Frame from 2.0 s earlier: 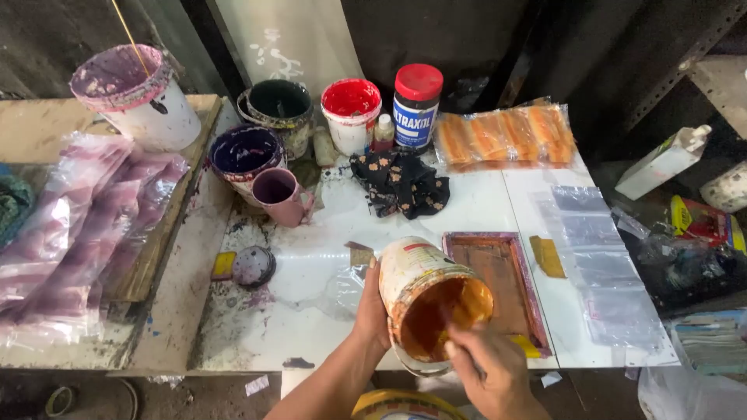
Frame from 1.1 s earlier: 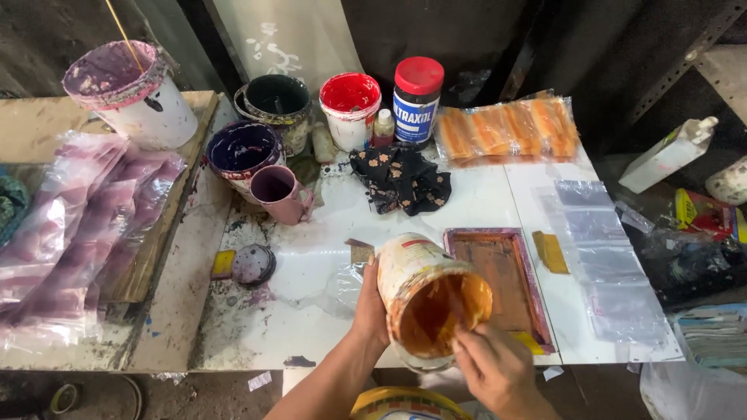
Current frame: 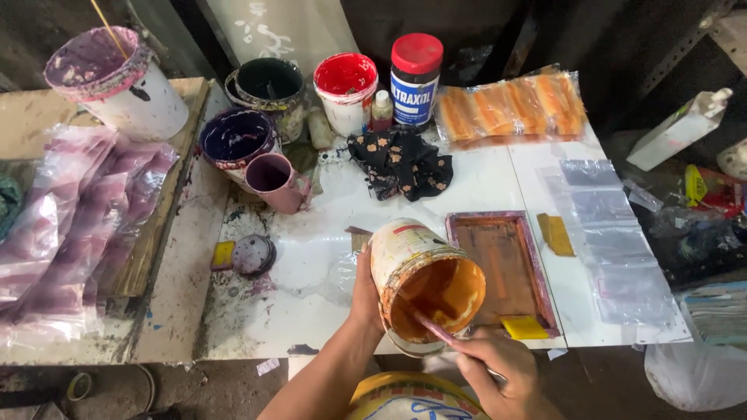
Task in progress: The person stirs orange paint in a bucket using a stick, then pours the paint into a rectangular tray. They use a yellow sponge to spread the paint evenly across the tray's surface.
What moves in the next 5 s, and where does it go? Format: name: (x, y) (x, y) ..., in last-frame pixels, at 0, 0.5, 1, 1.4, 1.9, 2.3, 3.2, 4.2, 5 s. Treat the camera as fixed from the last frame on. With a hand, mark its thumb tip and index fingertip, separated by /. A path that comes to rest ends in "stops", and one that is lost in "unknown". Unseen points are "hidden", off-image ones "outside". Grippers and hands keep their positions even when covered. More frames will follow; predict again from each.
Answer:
pink stirring stick: (446, 337) (441, 338) (470, 310) (451, 328) (464, 324) (472, 320) (478, 308) (455, 330) (454, 327)
right hand: (460, 354)/(451, 344) (438, 350)/(438, 337) (473, 322)/(471, 322) (449, 340)/(449, 338) (463, 333)/(463, 336) (481, 333)/(470, 318) (479, 324)/(480, 317) (469, 345)/(459, 340) (464, 340)/(457, 329)

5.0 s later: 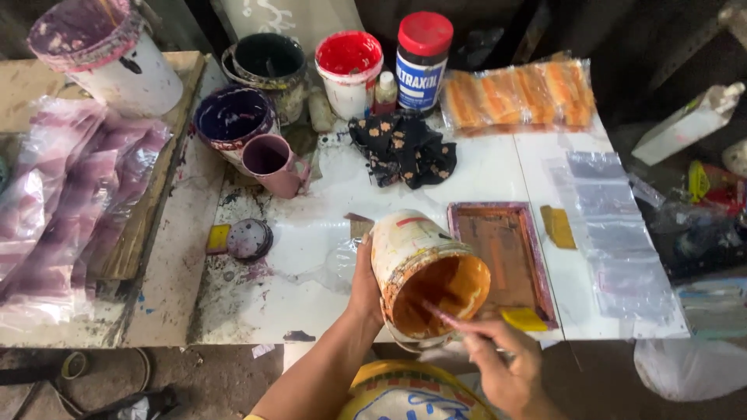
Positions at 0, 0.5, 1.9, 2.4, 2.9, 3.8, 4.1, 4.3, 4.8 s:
white bucket of orange paint: (428, 275) (434, 278) (428, 277) (433, 274) (441, 276) (455, 268) (462, 266) (455, 266) (455, 268)
pink stirring stick: (455, 323) (459, 322) (480, 299) (467, 308) (480, 309) (450, 322) (472, 297) (484, 302) (482, 300)
left hand: (365, 238)/(413, 237) (370, 236)/(412, 234) (367, 234)/(414, 235) (372, 232)/(419, 233) (381, 229)/(432, 233) (395, 222)/(445, 228) (396, 222)/(442, 226) (391, 221)/(437, 226) (389, 224)/(435, 226)
right hand: (465, 337)/(458, 325) (460, 333)/(458, 328) (482, 317)/(480, 301) (473, 327)/(473, 312) (490, 325)/(478, 309) (445, 331)/(441, 320) (472, 310)/(472, 296) (487, 314)/(480, 304) (476, 312)/(477, 299)

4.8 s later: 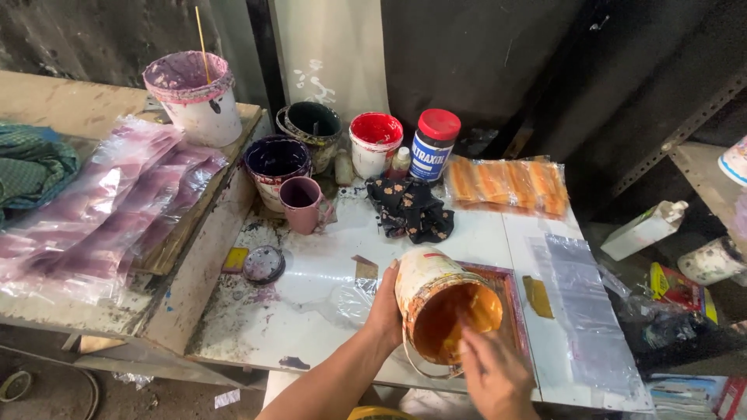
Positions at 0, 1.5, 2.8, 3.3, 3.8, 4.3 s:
pink stirring stick: (469, 334) (453, 350) (477, 338) (463, 344) (455, 354) (461, 349)
right hand: (463, 345)/(465, 332) (455, 367)/(451, 355) (484, 360)/(482, 346) (465, 353)/(461, 344) (466, 366)/(459, 357) (465, 355)/(457, 345)

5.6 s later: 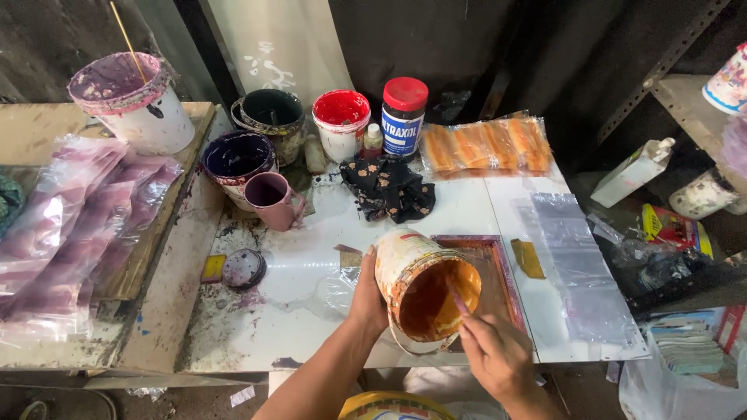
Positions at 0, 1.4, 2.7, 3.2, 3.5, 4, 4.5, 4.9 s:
pink stirring stick: (465, 313) (439, 326) (442, 329) (438, 330) (428, 336) (458, 307) (449, 320) (455, 311)
right hand: (463, 326)/(466, 320) (448, 334)/(442, 330) (444, 339)/(440, 328) (442, 343)/(430, 325) (431, 347)/(427, 335) (461, 326)/(463, 322) (456, 328)/(446, 321) (456, 324)/(455, 315)

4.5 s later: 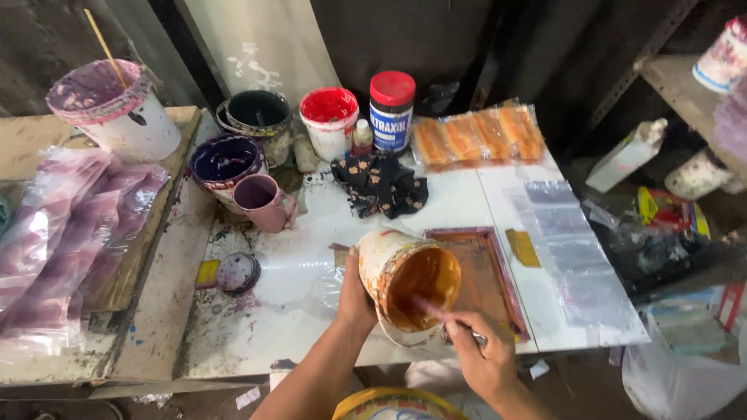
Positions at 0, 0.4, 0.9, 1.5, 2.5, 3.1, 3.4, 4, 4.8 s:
white bucket of orange paint: (409, 281) (413, 286) (410, 281) (412, 278) (413, 279) (405, 268) stops
pink stirring stick: (445, 316) (450, 306) (444, 313) (442, 306) (452, 300) (469, 298) (489, 284) (461, 287) (483, 280)
left hand: (353, 247)/(391, 241) (357, 249)/(396, 245) (353, 247)/(390, 242) (353, 244)/(390, 240) (354, 245)/(389, 245) (346, 242)/(378, 239) stops
right hand: (452, 324)/(442, 317) (451, 320)/(451, 310) (446, 322)/(443, 313) (445, 320)/(442, 310) (457, 318)/(459, 305) (492, 313)/(485, 305) (539, 300)/(525, 298) (491, 299)/(483, 295) (524, 290)/(513, 291)

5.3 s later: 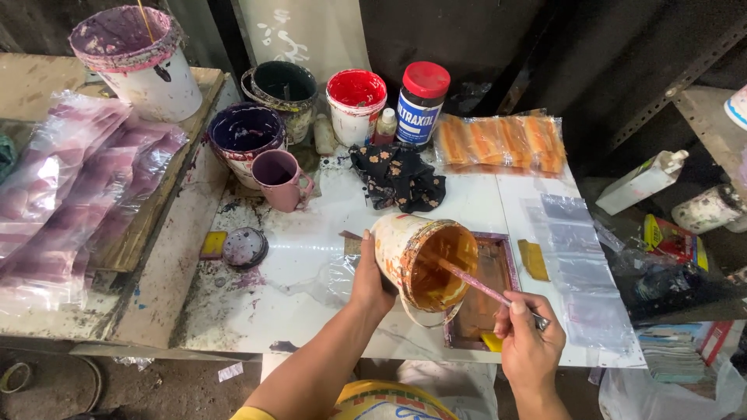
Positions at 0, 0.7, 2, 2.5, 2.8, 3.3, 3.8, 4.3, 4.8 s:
white bucket of orange paint: (424, 262) (425, 263) (405, 255) (399, 257) (399, 257) stops
pink stirring stick: (487, 289) (478, 297) (551, 279) (507, 290) (506, 289) (509, 292) (519, 292) (525, 284) (525, 283)
left hand: (366, 230)/(394, 237) (369, 231)/(394, 237) (349, 230)/(376, 230) (343, 232)/(370, 232) (342, 232)/(369, 231) (342, 234)/(369, 233) (344, 235)/(373, 233) stops
right hand: (517, 302)/(507, 298) (500, 306)/(493, 301) (596, 301)/(587, 301) (523, 304)/(520, 298) (524, 307)/(520, 300) (527, 316)/(523, 307) (541, 307)/(539, 302) (562, 290)/(555, 298) (564, 289)/(557, 296)

